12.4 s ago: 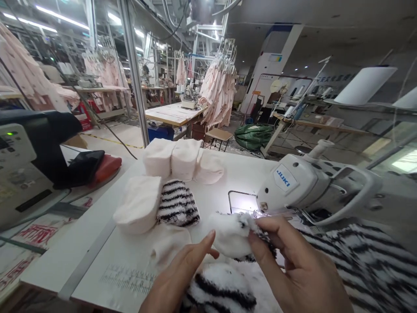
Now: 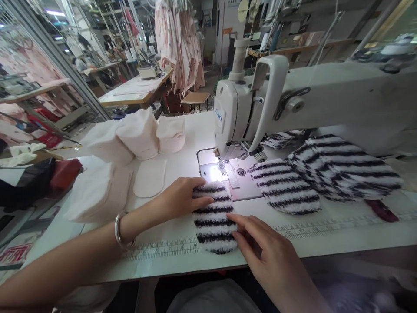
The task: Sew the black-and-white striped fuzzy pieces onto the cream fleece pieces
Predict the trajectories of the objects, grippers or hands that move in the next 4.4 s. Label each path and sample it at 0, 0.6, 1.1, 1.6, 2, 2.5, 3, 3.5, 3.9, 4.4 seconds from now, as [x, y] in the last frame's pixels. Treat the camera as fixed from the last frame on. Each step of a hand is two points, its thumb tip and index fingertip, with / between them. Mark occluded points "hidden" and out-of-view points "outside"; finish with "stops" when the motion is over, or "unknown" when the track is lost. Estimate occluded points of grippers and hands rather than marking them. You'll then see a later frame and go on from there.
black-and-white striped fuzzy piece: [214, 217] [192, 181] [205, 227] [205, 226] [206, 224] [208, 205] [211, 216] [213, 218] [217, 218] [222, 215]
cream fleece piece: [217, 232] [217, 232] [228, 225] [226, 223] [227, 220] [227, 220] hidden hidden hidden hidden
left hand: [213, 198]/[204, 197] [192, 159]/[195, 161] [199, 208]/[207, 223] [199, 204]/[209, 215] [199, 203]/[211, 216] [198, 182]/[202, 184] [207, 193]/[207, 189] [210, 191]/[206, 188] [212, 185]/[207, 187] [217, 205]/[231, 190]
right hand: [238, 228]/[226, 216] [243, 232]/[235, 224] [249, 270]/[226, 248] [260, 274]/[234, 249] [255, 259]/[245, 234] [239, 214]/[235, 197] [231, 225]/[226, 218] [236, 229]/[225, 211] [239, 231]/[230, 205] [242, 219]/[225, 199]

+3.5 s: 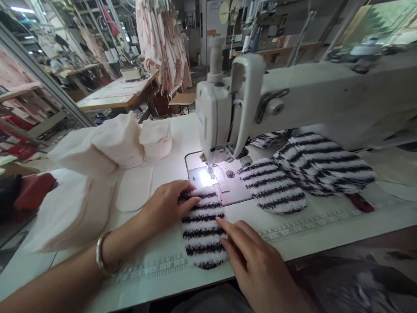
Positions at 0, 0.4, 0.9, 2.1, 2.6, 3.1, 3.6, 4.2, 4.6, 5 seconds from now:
black-and-white striped fuzzy piece: [203, 228] [206, 228] [212, 225] [209, 201] [205, 194] [200, 173] [198, 175] [200, 179] [200, 186] [204, 188]
left hand: [198, 198]/[195, 194] [200, 191]/[196, 194] [206, 214]/[220, 196] [199, 195]/[211, 192] [208, 214]/[217, 207] [203, 189]/[215, 182] [202, 182]/[209, 177] [197, 184]/[204, 183] [201, 187]/[206, 183] [201, 192]/[208, 189]
right hand: [226, 237]/[215, 218] [230, 239]/[220, 212] [233, 226]/[214, 205] [263, 229]/[235, 206] [230, 234]/[214, 217] [235, 207]/[210, 193] [244, 184]/[213, 181] [236, 199]/[211, 182] [234, 192]/[209, 180] [240, 188]/[212, 180]

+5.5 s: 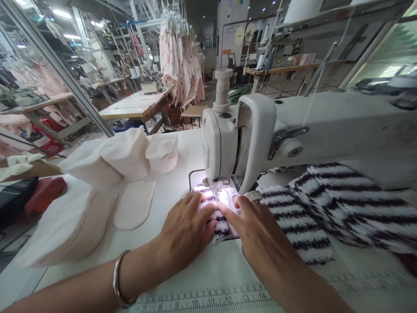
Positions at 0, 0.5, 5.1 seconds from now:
black-and-white striped fuzzy piece: [210, 212] [205, 209] [169, 271]
left hand: [211, 219]/[218, 210] [218, 238]/[222, 232] [116, 299]/[144, 250]
right hand: [248, 222]/[219, 207] [270, 271]/[231, 231] unknown

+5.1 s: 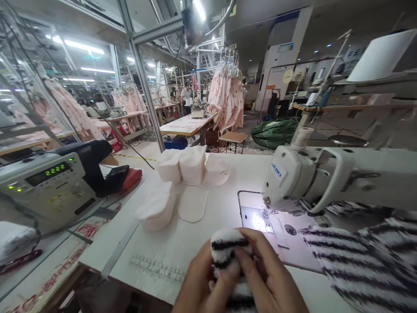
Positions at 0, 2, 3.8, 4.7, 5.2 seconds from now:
black-and-white striped fuzzy piece: [231, 265] [192, 199] stops
black-and-white striped fuzzy piece: hidden [287, 277] [277, 265] [270, 249] [265, 244]
left hand: [222, 253]/[223, 235] [292, 261]/[294, 261] [268, 234]/[277, 227] [260, 236]/[275, 228] [266, 260]/[278, 265]

